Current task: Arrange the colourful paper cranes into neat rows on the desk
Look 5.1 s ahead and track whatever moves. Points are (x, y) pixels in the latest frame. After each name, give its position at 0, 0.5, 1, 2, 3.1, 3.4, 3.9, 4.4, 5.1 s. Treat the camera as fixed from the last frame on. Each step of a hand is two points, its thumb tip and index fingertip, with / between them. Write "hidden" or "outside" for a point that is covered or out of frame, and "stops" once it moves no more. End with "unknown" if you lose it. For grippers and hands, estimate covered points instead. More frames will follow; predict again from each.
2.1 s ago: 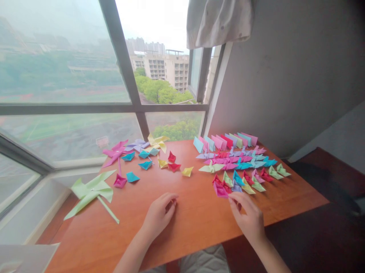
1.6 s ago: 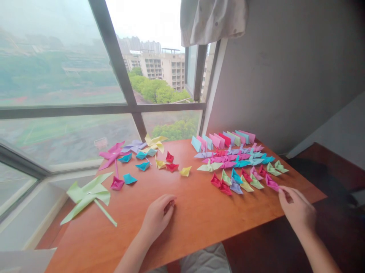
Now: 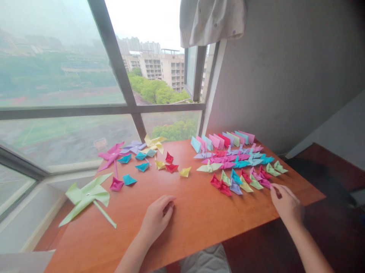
yellow paper boat: (185, 172) (185, 172) (185, 172) (186, 176) (185, 205) (185, 206) (193, 199) (233, 190) (274, 180)
left hand: (171, 205)/(177, 202) (171, 206)/(177, 202) (171, 206)/(177, 202) (177, 177)/(180, 178) (175, 206)/(178, 206) (175, 206)/(178, 206) (174, 203)/(175, 205) (176, 204)/(178, 203) (175, 204)/(178, 204)
right hand: (272, 189)/(272, 185) (274, 188)/(274, 182) (203, 203)/(198, 203) (194, 203)/(190, 203) (195, 204)/(190, 200) (195, 204)/(190, 198) (205, 200)/(203, 203) unknown

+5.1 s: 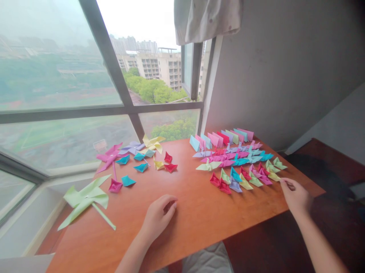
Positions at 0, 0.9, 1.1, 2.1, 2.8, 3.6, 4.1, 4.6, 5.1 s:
blue paper boat: (128, 182) (128, 182) (128, 182) (165, 191) (182, 205) (293, 172) (283, 173) stops
left hand: (174, 204)/(178, 203) (156, 192)/(159, 189) (134, 185)/(135, 180) (162, 190)/(165, 185) (178, 204)/(182, 197) (175, 200)/(178, 198) stops
right hand: (282, 180)/(282, 183) (220, 195)/(216, 193) (206, 204)/(201, 203) (203, 203)/(199, 202) (194, 203)/(191, 204) (303, 178)/(304, 179) (291, 178)/(291, 178) (290, 178)/(290, 176) unknown

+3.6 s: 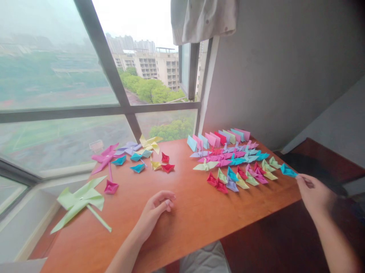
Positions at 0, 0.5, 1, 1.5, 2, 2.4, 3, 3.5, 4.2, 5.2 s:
blue paper boat: (288, 171) (279, 172) stops
magenta paper boat: (111, 187) (111, 187) (111, 187) (111, 187) (111, 187) (111, 187) (111, 188) (155, 199) (218, 200) (221, 198)
left hand: (172, 200)/(175, 198) (171, 200)/(173, 197) (170, 200)/(173, 198) (172, 201)/(174, 198) (172, 202)/(174, 199) (164, 198)/(167, 195) (112, 191)/(111, 193) (144, 204)/(151, 203) (165, 205)/(170, 201) (164, 202)/(169, 199)
right hand: (297, 177)/(298, 178) (286, 177)/(287, 177) (285, 177)/(285, 175) unknown

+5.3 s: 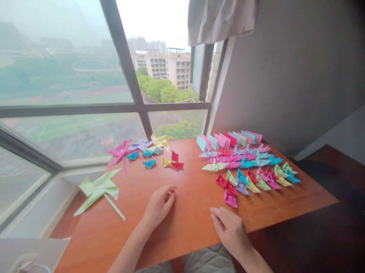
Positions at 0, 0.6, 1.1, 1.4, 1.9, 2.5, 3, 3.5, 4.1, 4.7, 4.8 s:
red paper boat: (177, 165) (177, 166) (178, 166) (184, 187) (196, 210) (245, 199) (241, 198) stops
left hand: (172, 193)/(176, 190) (171, 169)/(174, 163) (173, 170)/(174, 169) (175, 187)/(178, 187) (178, 200)/(182, 201) (176, 198)/(179, 199) (176, 198)/(179, 199) (176, 198)/(179, 199) (176, 198)/(179, 199) (176, 197)/(179, 198) (173, 193)/(177, 193)
right hand: (215, 216)/(210, 212) (203, 210)/(197, 207) (202, 210)/(196, 208) (203, 208)/(198, 202) (206, 217)/(201, 216) (252, 209)/(250, 206) (246, 206)/(245, 200) (237, 210)/(234, 205) (237, 212)/(233, 208) (230, 216)/(225, 209) (222, 217)/(217, 212)

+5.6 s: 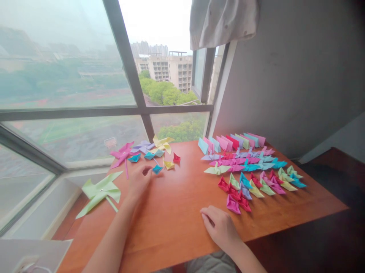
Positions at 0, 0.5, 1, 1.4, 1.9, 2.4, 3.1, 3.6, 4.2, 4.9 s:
blue paper boat: (157, 169) (192, 215) (235, 205) (261, 203) (256, 203) stops
yellow paper boat: (169, 165) (169, 165) (169, 165) (169, 165) (169, 165) (169, 165) (169, 165) (169, 165) (170, 167) (189, 204)
left hand: (152, 171)/(155, 170) (186, 209)/(190, 210) (185, 206)/(187, 207) (186, 205)/(188, 208) (185, 206)/(188, 208) (185, 206)/(188, 208) (179, 199)/(182, 201) (163, 169)/(165, 165) (163, 165)/(166, 165) (181, 196)/(183, 199)
right hand: (205, 215)/(201, 215) (200, 219)/(195, 215) (246, 219)/(241, 216) (269, 214)/(267, 210) (264, 211)/(262, 207) (263, 211)/(261, 204) (204, 208)/(200, 203) (200, 207)/(195, 204) stops

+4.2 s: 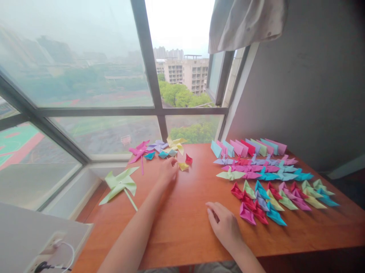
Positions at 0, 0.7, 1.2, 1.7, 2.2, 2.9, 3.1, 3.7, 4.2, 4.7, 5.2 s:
yellow paper boat: (183, 166) (201, 205) (224, 209) (300, 216) (289, 214) stops
red paper boat: (189, 160) (189, 160) (189, 160) (189, 160) (189, 160) (189, 160) (189, 160) (189, 160) (192, 162) (195, 174) (198, 205)
left hand: (176, 164)/(178, 164) (193, 196)/(195, 199) (193, 198)/(193, 201) (193, 198)/(194, 200) (192, 198)/(194, 199) (192, 198)/(194, 200) (193, 198)/(194, 200) (193, 189)/(196, 188) (194, 164)/(192, 162) (189, 175)/(192, 177) (186, 202)/(194, 204)
right hand: (211, 210)/(206, 207) (211, 211)/(206, 206) (237, 223)/(231, 220) (313, 235)/(312, 227) (300, 228)/(299, 222) (300, 225)/(299, 218) (301, 222)/(298, 214) (203, 218)/(199, 220) (204, 216)/(199, 217) (209, 210)/(203, 209) (209, 208)/(206, 202)

